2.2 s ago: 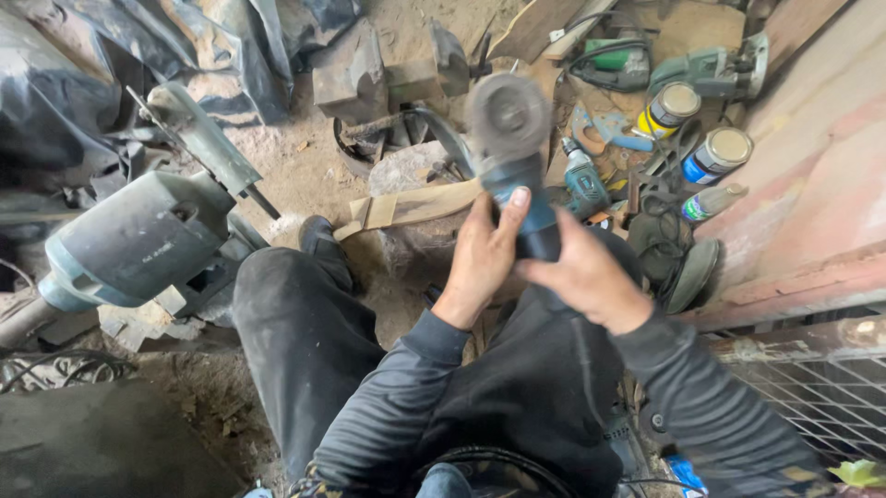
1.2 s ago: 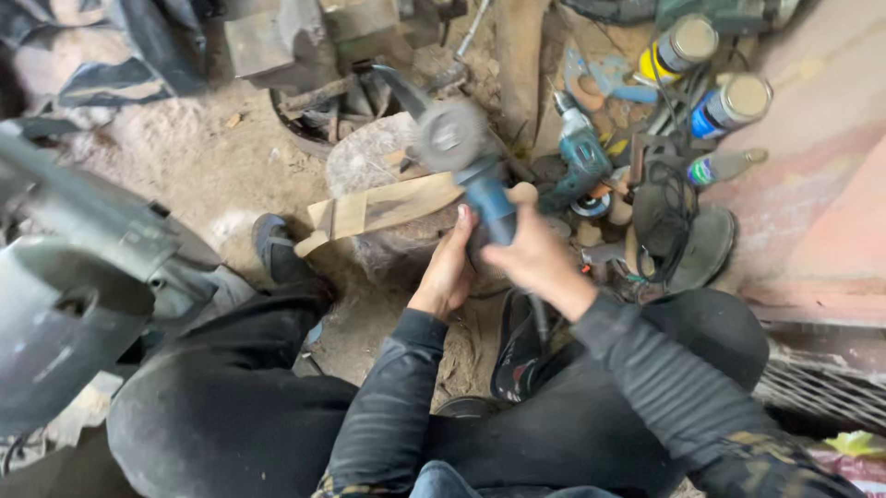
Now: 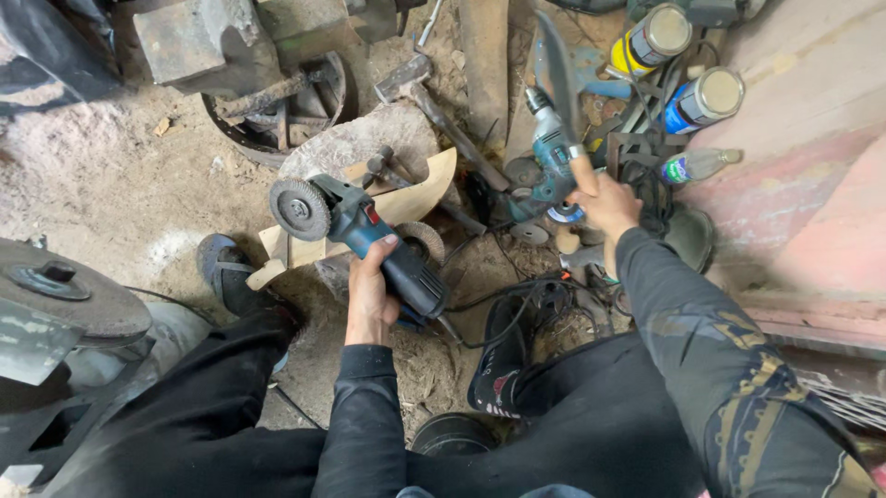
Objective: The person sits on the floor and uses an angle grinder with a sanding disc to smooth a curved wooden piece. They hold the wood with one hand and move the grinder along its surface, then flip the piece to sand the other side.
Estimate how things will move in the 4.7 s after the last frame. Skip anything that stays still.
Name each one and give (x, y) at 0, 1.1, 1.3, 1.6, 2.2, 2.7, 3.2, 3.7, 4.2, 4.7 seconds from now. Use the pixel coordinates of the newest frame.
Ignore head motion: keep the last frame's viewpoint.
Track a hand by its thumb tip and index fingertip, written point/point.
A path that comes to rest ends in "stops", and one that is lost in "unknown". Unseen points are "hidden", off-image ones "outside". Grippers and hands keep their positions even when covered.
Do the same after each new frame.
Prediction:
blue angle grinder: (383, 249) (379, 255) (399, 255) (480, 242) (579, 232) (526, 222) (494, 289) (460, 339) (422, 410) (476, 336)
worn gray flap disc: (299, 209) (311, 214) (344, 205) (494, 189) (600, 124) (491, 140) (445, 213) (408, 311) (364, 399) (420, 279)
machete with wooden handle: (570, 131) (594, 143) stops
dark metal rod: (429, 198) (513, 144) (514, 149) (516, 155) (519, 167) stops
left hand: (392, 235)/(388, 223) (396, 240)/(398, 238) (420, 244)/(424, 247) (501, 260)/(466, 248) (441, 190)/(423, 202) (528, 287)/(494, 262) (470, 338)/(455, 296) (383, 287)/(416, 269) (343, 357)/(397, 369) (390, 304)/(384, 270)
right hand: (557, 188)/(583, 176) (503, 146)/(524, 165) (480, 170)/(514, 150) (450, 246)/(455, 214) (586, 219)/(595, 161) (545, 209)/(553, 159) (527, 206)/(465, 241) (464, 307)/(440, 321) (415, 392)/(399, 390) (492, 257)/(439, 299)

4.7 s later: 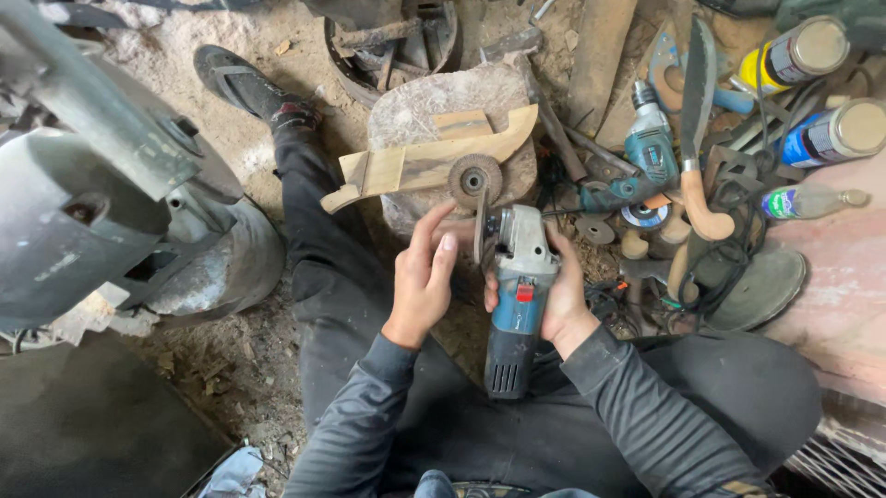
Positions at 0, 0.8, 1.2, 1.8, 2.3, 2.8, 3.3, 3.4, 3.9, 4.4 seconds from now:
blue angle grinder: (519, 297) (517, 312) (519, 312) (518, 314) (528, 312) (539, 314) (628, 290) (651, 288) (773, 342) (710, 294)
worn gray flap disc: (480, 228) (478, 244) (478, 243) (477, 245) (488, 243) (495, 243) (528, 286) (526, 306) (524, 279) (523, 253)
left hand: (448, 237)/(450, 207) (447, 243)/(448, 222) (469, 247)/(467, 230) (465, 241)/(477, 234) (478, 235)/(484, 232) (491, 225)/(505, 226) (532, 266)/(534, 247) (528, 290)/(532, 270) (555, 252)/(566, 236) (608, 263)/(607, 250)
right hand: (556, 226)/(493, 252) (548, 239)/(491, 272) (551, 240)/(494, 268) (547, 242)/(491, 268) (560, 240)/(501, 267) (571, 243)/(513, 267) (693, 241)/(628, 229) (706, 255)/(661, 230) (813, 306)/(828, 289) (720, 261)/(718, 238)

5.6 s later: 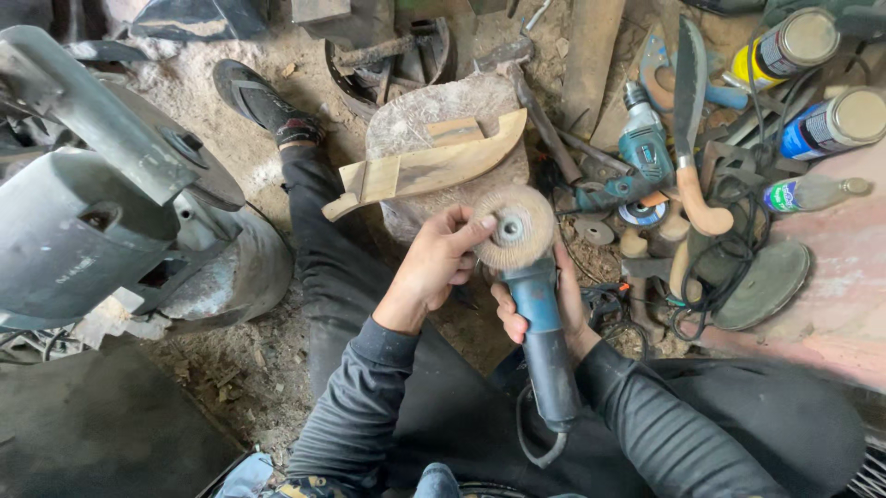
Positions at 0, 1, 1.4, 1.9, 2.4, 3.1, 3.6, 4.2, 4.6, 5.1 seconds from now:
blue angle grinder: (537, 304) (516, 310) (525, 310) (525, 311) (527, 308) (526, 308) (525, 310) (522, 309) (520, 306) (527, 282)
brown flap disc with blue back: (512, 227) (457, 229) (495, 232) (492, 236) (499, 231) (498, 235) (495, 237) (488, 239) (483, 236) (504, 211)
left hand: (490, 217)/(484, 224) (453, 237)/(460, 252) (477, 229)/(486, 243) (439, 232)/(439, 197) (498, 236)/(489, 223) (484, 252)/(497, 227) (470, 248)/(483, 217) (465, 259)/(495, 230) (446, 242)/(476, 206) (485, 207)/(487, 185)
right hand: (564, 235)/(495, 278) (546, 240)/(488, 283) (549, 239)/(485, 279) (548, 239)/(490, 290) (547, 239)/(490, 288) (547, 236)/(492, 288) (544, 236)/(493, 291) (539, 237)/(488, 296) (546, 231)/(486, 287) (571, 219)/(514, 235)

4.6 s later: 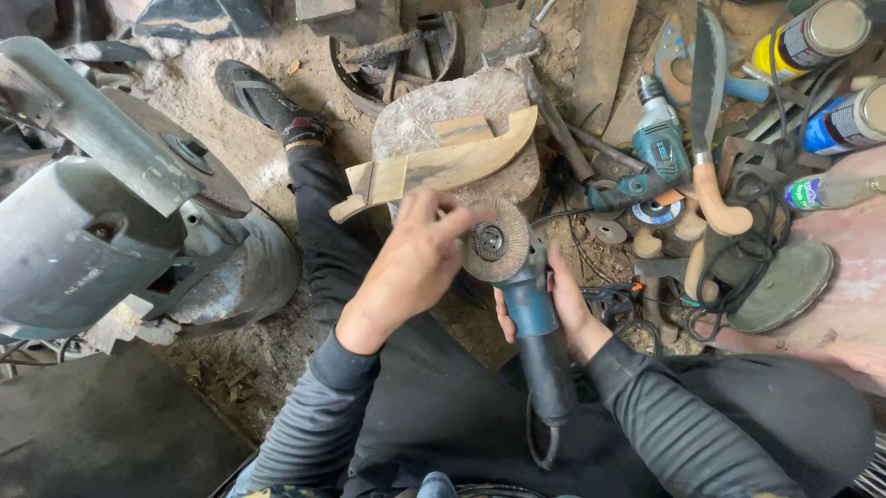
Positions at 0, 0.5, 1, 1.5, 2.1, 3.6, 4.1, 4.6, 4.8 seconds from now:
blue angle grinder: (532, 313) (538, 287) (538, 295) (595, 244) (645, 238) (498, 246) (564, 172) (503, 235) (482, 255)
curved wooden sheath: (438, 167) (438, 167) (438, 167) (438, 167) (438, 167) (461, 203) (459, 209) stops
brown flap disc with blue back: (493, 241) (512, 214) (513, 215) (588, 163) (648, 145) (478, 231) (537, 159) (485, 221) (462, 240)
small flat wood offcut: (462, 130) (462, 130) (462, 130) (472, 122) hidden (555, 257) stops
left hand: (456, 250)/(487, 213) (495, 211)/(497, 187) (517, 213)/(518, 173) (484, 132)/(472, 79) unknown
right hand: (558, 236)/(497, 293) (584, 223)/(525, 239) (575, 222)/(514, 243) (627, 198)/(574, 206) (676, 209)/(640, 209) (495, 274)/(513, 216) (538, 197)/(576, 151) (494, 264)/(519, 209) (477, 283)/(495, 229)

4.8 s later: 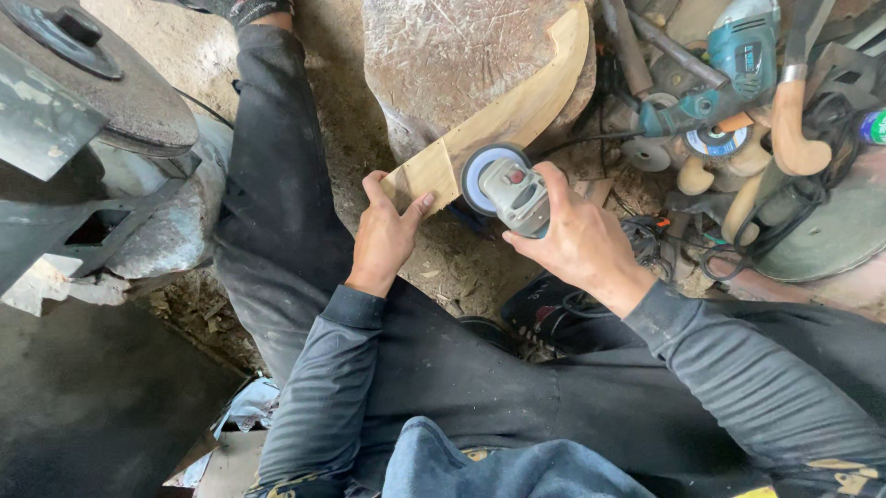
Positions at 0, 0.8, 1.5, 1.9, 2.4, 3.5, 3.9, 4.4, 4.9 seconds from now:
blue angle grinder: (519, 201) (610, 118) (613, 89) (656, 44) (619, 92) (657, 28) (628, 86) (538, 157) (580, 138)
curved wooden sheath: (482, 136) (486, 135) (477, 120) (472, 110) (470, 112) (462, 95) (467, 102) (473, 110) (477, 118)
brown flap disc with blue back: (494, 180) (579, 96) (582, 68) (610, 6) (583, 71) outside (593, 65) (513, 134) (548, 116)
left hand: (430, 195)/(384, 177) (426, 193)/(382, 174) (406, 172)/(361, 147) (396, 158)/(356, 130) (397, 156)/(359, 132) (384, 133)/(346, 103) (391, 145)/(352, 118) (399, 159)/(358, 134) (407, 171)/(360, 142)
right hand: (510, 236)/(540, 167) (572, 151)/(635, 84) (582, 127)/(643, 57) (612, 56)/outside (586, 129)/(645, 59) (615, 45)/outside (593, 124)/(656, 56) (524, 195)/(568, 124) (555, 176)/(610, 106)

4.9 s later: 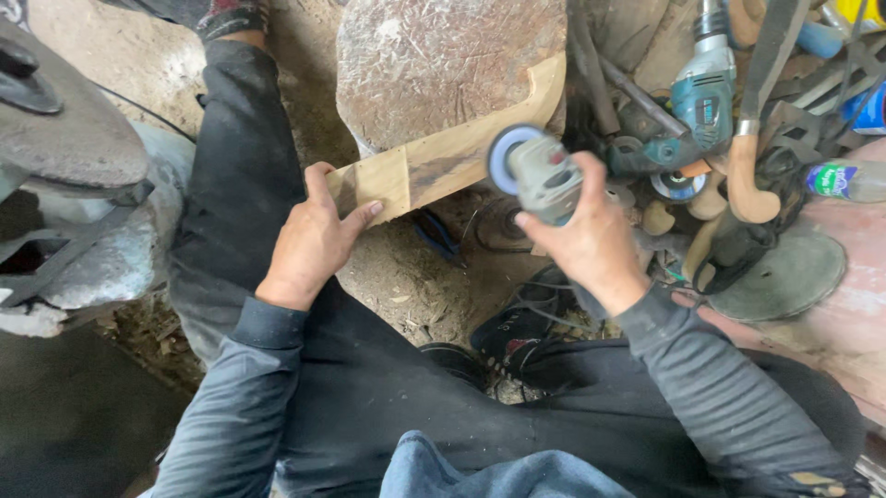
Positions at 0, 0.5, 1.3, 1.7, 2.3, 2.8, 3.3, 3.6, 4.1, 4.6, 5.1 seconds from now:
blue angle grinder: (548, 183) (520, 208) (538, 197) (520, 211) (607, 125) (584, 141) (484, 209) (535, 180) (601, 121) (612, 119) (533, 166)
curved wooden sheath: (447, 159) (448, 163) (448, 165) (447, 166) (438, 152) (420, 189) (402, 209) (426, 194) (417, 173) (416, 170) (420, 181)
brown flap disc with blue back: (518, 159) (493, 184) (509, 175) (493, 187) (571, 93) (546, 120) (437, 191) (496, 160) (560, 88) (571, 86) (492, 145)
left hand: (375, 205)/(328, 173) (382, 212)/(331, 179) (381, 211)/(330, 178) (380, 213)/(330, 180) (365, 188)/(323, 159) (345, 228)/(294, 181) (361, 247)/(302, 200) (352, 237)/(297, 188) (334, 205)/(286, 151) (332, 199)/(286, 144) (342, 215)/(291, 161)
right hand: (523, 217)/(577, 154) (501, 245)/(549, 180) (515, 232)/(566, 172) (507, 243)/(555, 177) (571, 143)/(633, 90) (552, 174)/(610, 112) (466, 254)/(510, 170) (509, 217)/(561, 150) (564, 142)/(627, 86) (574, 138)/(638, 83) (505, 203)/(559, 134)

